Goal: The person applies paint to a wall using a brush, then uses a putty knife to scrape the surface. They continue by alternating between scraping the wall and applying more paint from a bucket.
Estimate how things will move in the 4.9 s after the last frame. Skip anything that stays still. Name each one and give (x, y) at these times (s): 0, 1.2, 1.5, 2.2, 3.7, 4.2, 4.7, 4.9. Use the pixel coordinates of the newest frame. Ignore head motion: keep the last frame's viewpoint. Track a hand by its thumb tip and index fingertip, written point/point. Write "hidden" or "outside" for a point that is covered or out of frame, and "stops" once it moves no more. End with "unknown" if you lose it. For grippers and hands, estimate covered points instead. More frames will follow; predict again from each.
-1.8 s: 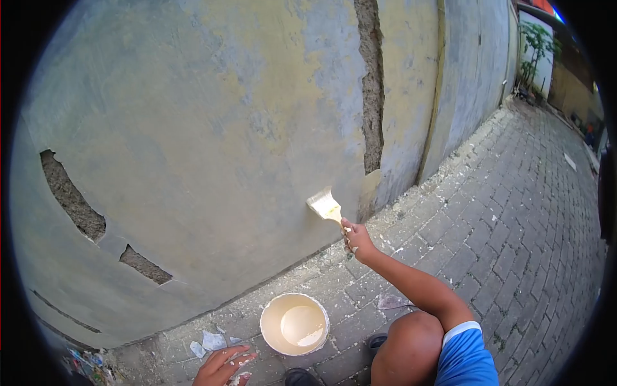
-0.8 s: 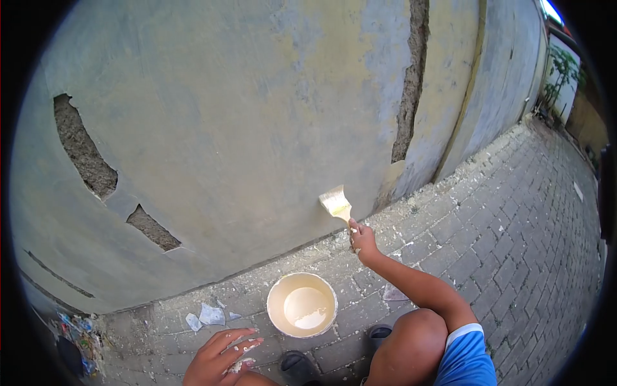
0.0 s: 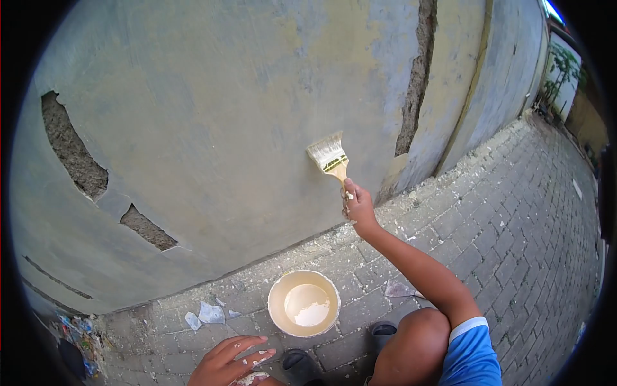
wide paint brush with wooden handle: (335, 165) (330, 222) (332, 176) (335, 232) (377, 158) (361, 126) (359, 225) (357, 177)
left hand: (254, 374)/(268, 356) (247, 375)/(259, 356) (251, 374)/(262, 355) (255, 367)/(261, 345) (314, 274)/(310, 261) (300, 260)/(297, 251) (282, 260)/(286, 265) (281, 263)/(284, 270)
right hand: (347, 180)/(345, 197) (341, 230)/(343, 244) (345, 183)/(340, 198) (344, 240)/(346, 252) (385, 168)/(384, 186) (368, 141)/(365, 160) (366, 227)/(370, 240) (365, 185)/(362, 195)

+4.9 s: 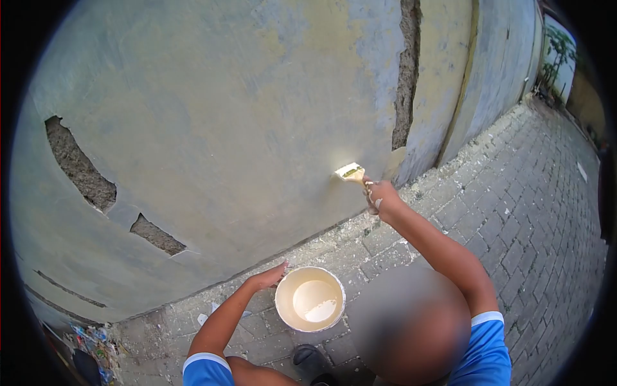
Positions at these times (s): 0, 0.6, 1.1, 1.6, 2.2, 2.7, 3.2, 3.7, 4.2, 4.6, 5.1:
wide paint brush with wooden handle: (354, 174) (363, 165) (363, 192) (368, 176) (333, 238) (292, 179) (302, 225) (306, 225) (309, 171) (344, 245) (327, 189)
left hand: (287, 261)/(290, 268) (286, 271)/(283, 270) (277, 283)/(271, 277) (273, 289)/(269, 274) (267, 293)/(265, 278) (261, 292)/(259, 279) (259, 294)/(255, 282) (255, 301)/(251, 291) (263, 295)/(258, 282) (261, 299)/(256, 286) (263, 295)/(259, 282)
right hand: (363, 181)/(360, 190) (376, 174)/(378, 191) (371, 191)/(372, 201) (381, 188)/(383, 202) (339, 235)/(342, 246) (314, 180)/(316, 198) (320, 230)/(323, 245) (313, 223)/(311, 232) (329, 182)/(330, 199) (351, 248)/(353, 257) (343, 193)/(344, 206)

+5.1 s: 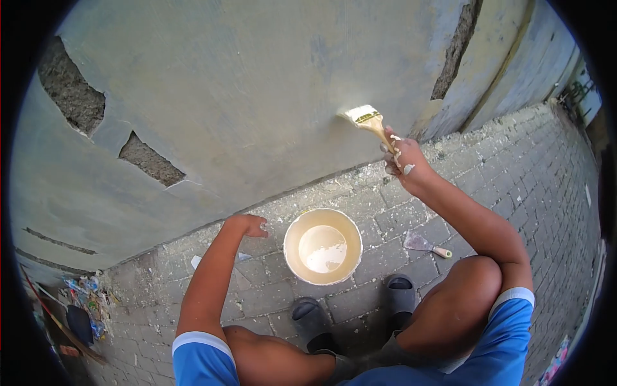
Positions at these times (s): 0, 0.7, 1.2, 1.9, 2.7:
wide paint brush with wooden handle: (369, 120) (362, 177) (362, 132) (334, 180) (305, 76)
right hand: (387, 127)/(385, 142) (367, 178)/(368, 191) (376, 136)/(375, 146) (339, 183)/(344, 194) (326, 103)/(322, 119)

